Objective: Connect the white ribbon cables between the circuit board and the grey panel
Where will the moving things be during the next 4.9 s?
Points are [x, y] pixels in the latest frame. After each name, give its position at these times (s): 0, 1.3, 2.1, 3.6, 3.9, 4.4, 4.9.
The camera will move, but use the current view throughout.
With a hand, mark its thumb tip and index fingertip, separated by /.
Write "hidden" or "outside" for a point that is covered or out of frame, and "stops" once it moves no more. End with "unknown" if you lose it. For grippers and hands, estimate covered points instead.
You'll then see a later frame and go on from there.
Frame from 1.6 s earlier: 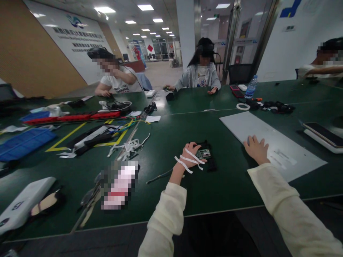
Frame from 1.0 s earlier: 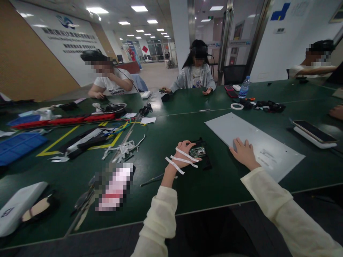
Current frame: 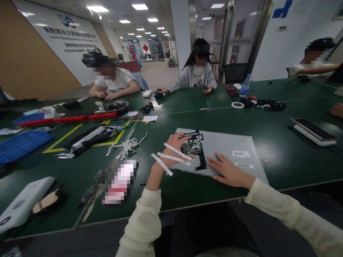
grey flat panel: [219, 155] [203, 155] stops
circuit board in black bracket: [192, 148] [205, 149] [204, 149] [209, 148] stops
white ribbon strip: [173, 158] [193, 155] [187, 156] [198, 147] [201, 145] [200, 146] [209, 129]
white ribbon strip: [177, 151] [197, 151] [191, 152] [199, 142] [202, 140] [200, 140] [197, 140]
white ribbon strip: [162, 164] [186, 158] [180, 160] [191, 154] [196, 152] [195, 153] [193, 153]
left hand: [195, 157]/[192, 138] [208, 157]/[205, 141] [201, 155]/[198, 141] [209, 138]/[204, 130] [209, 135]/[205, 128] [204, 134]/[201, 129] [199, 134]/[198, 131]
right hand: [215, 179]/[208, 162] [235, 157]/[232, 147] [234, 156]/[231, 146] [216, 138]/[214, 141] [214, 135]/[210, 140] [211, 147]/[209, 142] [219, 135]/[220, 127]

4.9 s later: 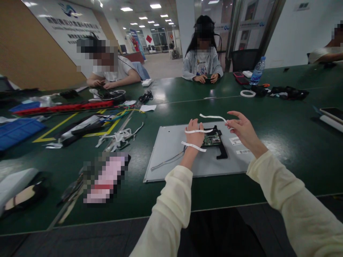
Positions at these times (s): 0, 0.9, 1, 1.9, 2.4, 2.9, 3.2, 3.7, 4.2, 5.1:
white ribbon strip: [213, 117] [215, 130] stops
white ribbon strip: [198, 131] [205, 135] [205, 135] [206, 135] [210, 136] [222, 137] [223, 142] [224, 147] [224, 148] [228, 152]
white ribbon strip: [193, 146] [198, 146] [199, 146] [199, 146] [202, 152] [187, 146] [191, 150] [200, 163] [202, 164] [195, 163]
left hand: [201, 124]/[200, 120] [212, 131]/[214, 130] [212, 131]/[214, 130] [211, 132]/[211, 127] [214, 127]/[212, 120] [208, 121]/[213, 132] [221, 142]/[217, 149] [218, 148]/[218, 152] [219, 150]/[214, 150] [209, 146]/[209, 148]
right hand: [227, 124]/[227, 115] [223, 135]/[223, 133] [223, 135]/[223, 133] [228, 136]/[226, 133] [218, 134]/[217, 140] [230, 137]/[231, 139] [229, 140]/[232, 144] [229, 144]/[231, 147] [228, 146]/[233, 145] [216, 175]/[205, 169]

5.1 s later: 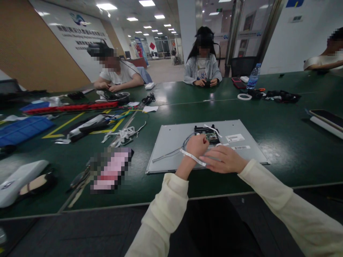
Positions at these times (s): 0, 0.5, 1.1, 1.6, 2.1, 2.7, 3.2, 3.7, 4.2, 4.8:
white ribbon strip: [192, 157] [201, 140] [199, 125] [184, 139] [185, 140] [184, 140] [186, 143] [185, 144] [184, 141] [184, 140]
left hand: [205, 142]/[205, 144] [202, 138]/[202, 140] [184, 151]/[188, 141] [180, 148]/[184, 142] [181, 148]/[185, 142] [183, 146]/[187, 138] [184, 142]/[186, 137] [187, 135]/[186, 129] [184, 137]/[184, 128] [184, 135]/[184, 135]
right hand: [210, 166]/[201, 160] [216, 149]/[210, 146] [208, 135]/[202, 132] [192, 145]/[190, 144] [191, 150]/[187, 148] [190, 151]/[188, 151] [189, 158]/[189, 156] [189, 159]/[191, 159] [187, 157]/[188, 158] [186, 155]/[183, 153]

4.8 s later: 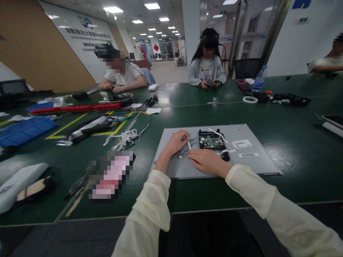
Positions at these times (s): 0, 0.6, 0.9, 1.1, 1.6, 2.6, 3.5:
grey flat panel: [211, 150] [211, 150] [211, 150] [211, 150] [211, 150] [211, 147] [263, 137]
left hand: [189, 139]/[189, 138] [186, 139]/[189, 138] [190, 142]/[190, 140] [190, 144]/[190, 140] [189, 143]/[190, 140] [174, 129]/[175, 127] [170, 130]/[168, 126]
right hand: [192, 161]/[188, 159] [193, 161]/[187, 158] [193, 161]/[187, 158] [193, 161]/[187, 158] [193, 161]/[187, 158] [191, 173]/[184, 155] [224, 126]/[229, 120]

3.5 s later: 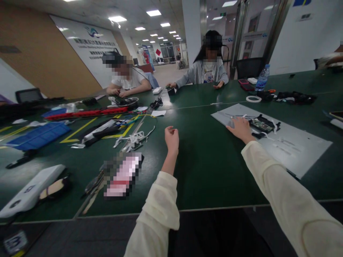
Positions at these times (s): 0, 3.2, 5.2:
grey flat panel: [268, 136] [286, 131] [286, 131]
left hand: [176, 130]/[173, 127] [191, 136]/[190, 130] [191, 136]/[189, 130]
right hand: [228, 126]/[233, 119] [303, 134]/[280, 120] unknown

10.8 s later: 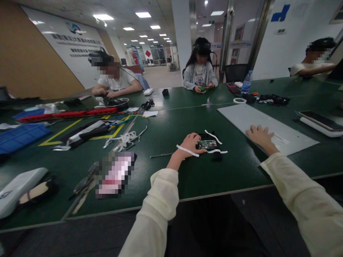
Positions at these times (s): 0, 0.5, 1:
grey flat panel: [265, 128] [261, 126] [249, 131]
right hand: [248, 130]/[251, 129] [246, 132]/[249, 127] [238, 138]/[240, 131]

